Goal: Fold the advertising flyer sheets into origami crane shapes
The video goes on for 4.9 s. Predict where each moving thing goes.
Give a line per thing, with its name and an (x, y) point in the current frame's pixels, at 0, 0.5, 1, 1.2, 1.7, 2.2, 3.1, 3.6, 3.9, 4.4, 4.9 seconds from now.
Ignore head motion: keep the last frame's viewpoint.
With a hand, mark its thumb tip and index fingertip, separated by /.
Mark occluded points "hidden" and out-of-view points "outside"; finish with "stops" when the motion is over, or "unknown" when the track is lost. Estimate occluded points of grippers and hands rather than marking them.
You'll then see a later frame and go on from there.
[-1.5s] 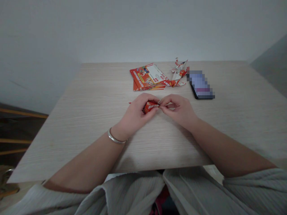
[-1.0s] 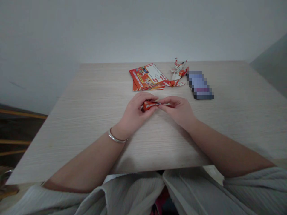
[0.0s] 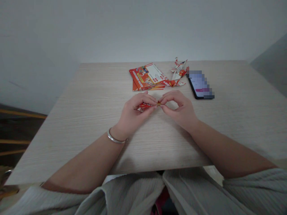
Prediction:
partly folded red advertising flyer: (150, 106) (150, 105) (152, 104) (157, 96) (158, 93) (158, 94) (158, 94) (158, 94) (158, 94) (156, 91) (158, 92)
left hand: (159, 107)/(156, 107) (160, 107)/(156, 107) (159, 108)/(156, 107) (156, 105)/(154, 106) (155, 105)/(155, 106) (156, 105)/(155, 105) (155, 104)/(153, 106) (153, 103)/(154, 105) (155, 105)/(155, 106) (151, 102)/(153, 101) (148, 99)/(147, 99)
right hand: (161, 105)/(161, 106) (162, 105)/(162, 107) (163, 105)/(161, 108) (163, 104)/(161, 107) (160, 105)/(157, 108) (159, 105)/(158, 107) (161, 102)/(160, 104) (164, 101)/(163, 100) (163, 102)/(162, 104) (166, 101)/(166, 101) (164, 96)/(167, 92)

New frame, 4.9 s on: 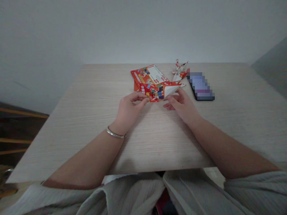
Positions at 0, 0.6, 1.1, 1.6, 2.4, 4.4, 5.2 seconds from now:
partly folded red advertising flyer: (159, 92) (159, 97) (164, 100) (162, 103) (159, 107) (161, 103) (158, 106)
left hand: (148, 99)/(148, 100) (154, 105)/(151, 95) (153, 108)/(154, 107) (154, 112)/(152, 114) (158, 117)/(155, 104) (153, 110)/(155, 101) (159, 121)/(158, 119)
right hand: (165, 96)/(168, 92) (167, 99)/(166, 97) (167, 101)/(169, 95) (162, 104)/(162, 94) (163, 108)/(166, 105) unknown

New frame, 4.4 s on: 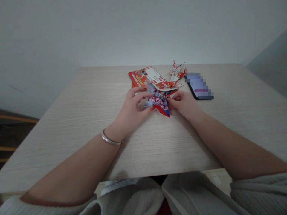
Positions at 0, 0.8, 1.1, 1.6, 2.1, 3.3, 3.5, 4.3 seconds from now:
partly folded red advertising flyer: (160, 99) (157, 102) (156, 103) (155, 109) (152, 107) stops
left hand: (151, 107)/(153, 97) (158, 119)/(157, 117) (158, 116)/(156, 115) (162, 125)/(158, 90) (156, 117)/(152, 101) (154, 110)/(154, 101) (154, 111)/(156, 101) (159, 117)/(157, 92)

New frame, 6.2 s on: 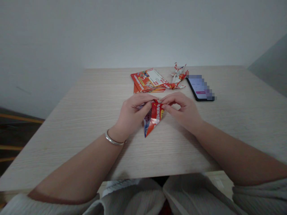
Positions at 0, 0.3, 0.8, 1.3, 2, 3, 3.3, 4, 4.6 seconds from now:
partly folded red advertising flyer: (153, 115) (154, 115) (154, 115) (153, 111) (154, 112) (155, 100) (155, 103) (155, 102) (157, 99)
left hand: (151, 102)/(158, 102) (155, 102)/(160, 102) (160, 108)/(160, 101) (160, 109)/(162, 101) (155, 101)/(161, 102) (157, 102)/(155, 101) (156, 105)/(158, 105) (155, 101)/(154, 100) (154, 104)/(156, 104)
right hand: (162, 106)/(162, 108) (163, 105)/(164, 106) (162, 104)/(164, 106) (162, 104)/(164, 108) (162, 104)/(166, 106) (162, 105)/(163, 103) (161, 106)/(161, 105) (163, 103)/(164, 100) (164, 103)/(162, 103)

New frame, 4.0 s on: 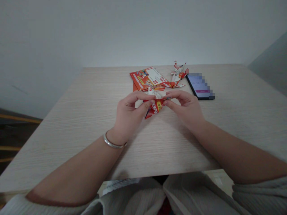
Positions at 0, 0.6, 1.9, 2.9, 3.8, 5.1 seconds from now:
partly folded red advertising flyer: (155, 102) (157, 98) (156, 101) (157, 102) (158, 98) (160, 105)
left hand: (155, 101)/(154, 100) (154, 104)/(156, 103) (151, 102)/(153, 105) (156, 104)/(155, 108) (154, 105)/(154, 106) (157, 105)/(156, 108)
right hand: (163, 103)/(164, 99) (164, 102)/(162, 102) (164, 104)/(162, 102) (163, 104)/(162, 107) (164, 104)/(164, 105) (163, 104)/(160, 104)

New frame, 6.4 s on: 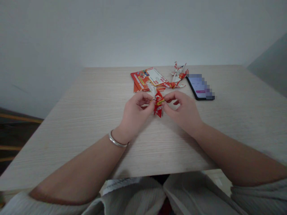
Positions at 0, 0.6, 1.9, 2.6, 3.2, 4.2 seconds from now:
left hand: (157, 101)/(153, 102) (162, 106)/(159, 105) (151, 108)/(150, 109) (162, 115)/(160, 92) (161, 117)/(162, 110) (159, 114)/(157, 115)
right hand: (163, 103)/(164, 103) (163, 102)/(166, 104) (165, 99)/(169, 98) (165, 100)/(165, 100) (164, 104)/(163, 106) (164, 115)/(164, 115)

